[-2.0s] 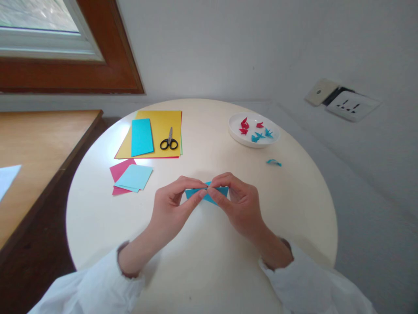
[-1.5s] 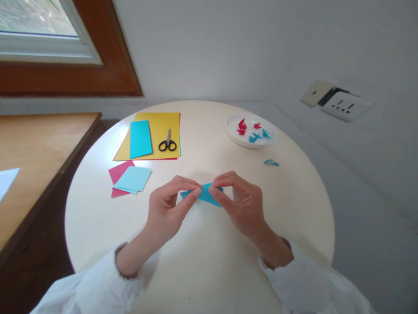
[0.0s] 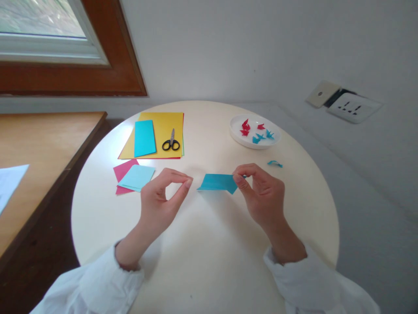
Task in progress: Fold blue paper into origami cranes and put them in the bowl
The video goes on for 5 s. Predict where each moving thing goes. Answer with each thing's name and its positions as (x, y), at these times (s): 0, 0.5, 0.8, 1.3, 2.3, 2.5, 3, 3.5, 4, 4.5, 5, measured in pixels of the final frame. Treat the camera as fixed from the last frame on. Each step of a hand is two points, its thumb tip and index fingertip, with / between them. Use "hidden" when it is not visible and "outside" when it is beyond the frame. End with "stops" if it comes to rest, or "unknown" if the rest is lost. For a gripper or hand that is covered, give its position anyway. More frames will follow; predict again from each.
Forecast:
blue rectangular paper strip: (217, 182) (210, 186) (206, 184) (209, 187) (208, 188) (206, 189) (208, 189) (213, 187) (220, 185) (216, 188) (213, 189)
left hand: (189, 183)/(192, 185) (198, 189)/(200, 188) (197, 190)/(200, 192) (201, 194)/(208, 197) (199, 190)/(201, 192) (200, 194)/(204, 197) (197, 194)/(199, 198) (194, 191)/(196, 195) (188, 188)/(192, 192) (194, 186)/(195, 184) (198, 190)/(201, 184)
right hand: (234, 175)/(234, 180) (221, 184)/(221, 188) (215, 190)/(210, 193) (215, 192)/(213, 199) (215, 187)/(216, 191) (211, 192)/(211, 197) (217, 186)/(218, 192) (224, 181)/(223, 187) (233, 176)/(232, 182) (228, 179)/(226, 184) (224, 181)/(223, 187)

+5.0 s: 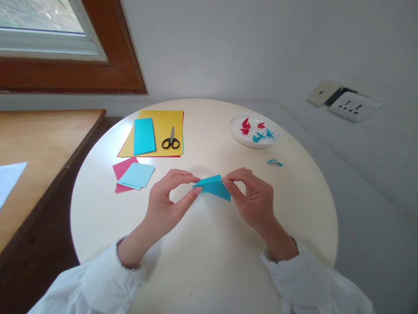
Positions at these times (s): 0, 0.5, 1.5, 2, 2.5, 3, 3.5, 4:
blue rectangular paper strip: (213, 187) (211, 186) (205, 185) (203, 187) (203, 184) (200, 184) (204, 185) (209, 181)
left hand: (198, 188)/(201, 182) (193, 182)/(195, 188) (200, 191)/(205, 195) (195, 189)/(199, 191) (194, 186)/(197, 189) (200, 191)/(204, 196) (196, 190)/(197, 198) (192, 188)/(195, 194)
right hand: (224, 179)/(223, 185) (222, 180)/(221, 186) (211, 191)/(211, 196) (222, 184)/(221, 190) (220, 183)/(220, 181) (209, 190)/(208, 195) (217, 185)/(215, 190) (225, 179)/(223, 183)

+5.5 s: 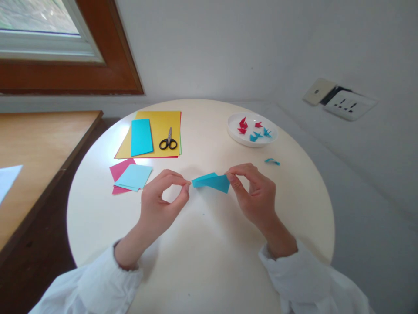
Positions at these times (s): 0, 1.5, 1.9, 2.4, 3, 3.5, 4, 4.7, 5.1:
blue rectangular paper strip: (210, 181) (191, 180) (189, 180) (183, 189) stops
small blue paper square: hidden (203, 180) (210, 183) (218, 190) (218, 195) stops
left hand: (186, 183)/(190, 188) (184, 183)/(192, 177) (187, 185)/(198, 177) (202, 205)/(213, 191) (202, 200)/(211, 188) (204, 201)/(212, 185) (203, 201)/(211, 185) (207, 200)/(211, 185) (207, 199)/(211, 185)
right hand: (229, 174)/(227, 179) (211, 180)/(210, 165) (213, 177)/(210, 174) (221, 183)/(217, 181) (225, 186)/(221, 184) (226, 186)/(221, 187) (227, 188)/(222, 190) stops

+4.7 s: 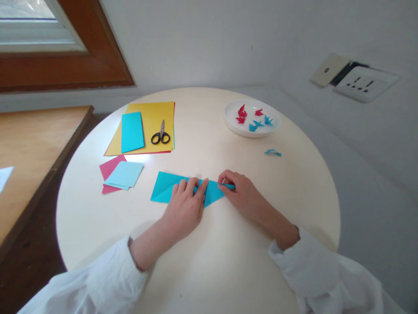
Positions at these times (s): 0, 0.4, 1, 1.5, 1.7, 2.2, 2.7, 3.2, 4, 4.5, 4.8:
blue rectangular paper strip: (176, 188) (176, 188) (175, 188) (174, 188) (175, 188) (175, 189) (175, 189) (175, 190) (176, 186) (180, 175) (173, 172)
small blue paper square: (214, 191) (214, 191) (214, 191) (215, 191) (216, 192) (214, 191) (215, 191) (217, 192) (220, 188) (219, 181) (216, 181)
left hand: (201, 196)/(207, 180) (201, 196)/(206, 180) (200, 199)/(207, 181) (198, 201)/(207, 181) (198, 201)/(207, 182) (198, 200)/(206, 181) (199, 200)/(206, 182) (201, 200)/(207, 181) (201, 195)/(208, 180) (207, 187)/(207, 187) (213, 186)/(208, 183)
right hand: (222, 186)/(220, 186) (222, 184)/(220, 185) (222, 185)/(217, 186) (223, 185)/(218, 188) (224, 187)/(219, 189) (220, 189)/(217, 174) (221, 190)/(218, 177) (222, 194)/(218, 182) (225, 188)/(221, 180) (224, 181)/(222, 171) (218, 181)/(217, 171)

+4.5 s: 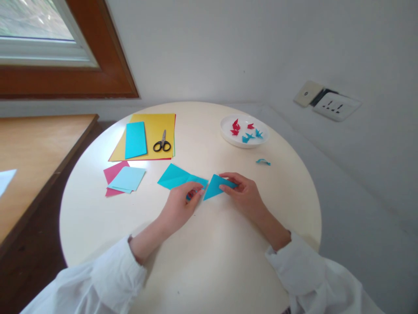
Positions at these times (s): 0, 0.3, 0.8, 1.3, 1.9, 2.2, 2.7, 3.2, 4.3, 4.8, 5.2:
blue rectangular paper strip: (182, 179) (177, 175) (177, 175) (177, 175) (177, 175) (177, 175) (177, 175) (177, 175) (203, 164) stops
small blue paper square: (216, 186) (212, 185) (210, 187) (209, 187) (209, 199) (206, 187) (205, 189) (198, 188) (187, 184) (195, 195) (198, 196)
left hand: (205, 190)/(204, 191) (210, 189)/(205, 187) (203, 187)/(207, 184) (200, 189)/(207, 183) (201, 183)/(203, 185) (205, 192)/(209, 187) (201, 188)/(201, 185) (196, 180)/(191, 183) (188, 174)/(186, 178) (192, 186)/(193, 174) (191, 197)/(197, 190)
right hand: (219, 186)/(218, 177) (214, 186)/(213, 176) (214, 187)/(213, 176) (216, 192)/(214, 182) (217, 197)/(210, 200) (217, 194)/(205, 192) (222, 197)/(206, 184) (217, 197)/(200, 188) (217, 182)/(206, 175) (204, 199)/(197, 203) (207, 199)/(203, 202)

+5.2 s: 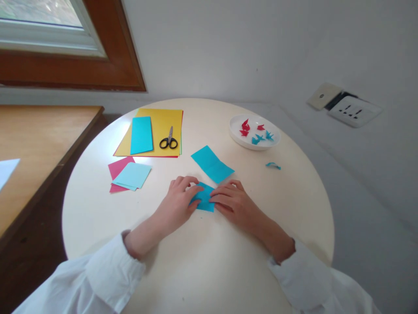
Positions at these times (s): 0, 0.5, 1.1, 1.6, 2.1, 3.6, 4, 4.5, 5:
small blue paper square: (204, 197) (214, 198) stops
left hand: (197, 198)/(204, 191) (199, 217)/(211, 215) (199, 213)/(207, 221) (201, 214)/(212, 210) (202, 215)/(213, 209) (200, 214)/(213, 207) (201, 217)/(216, 205) stops
right hand: (214, 201)/(210, 204) (218, 194)/(220, 200) (219, 191)/(220, 197) stops

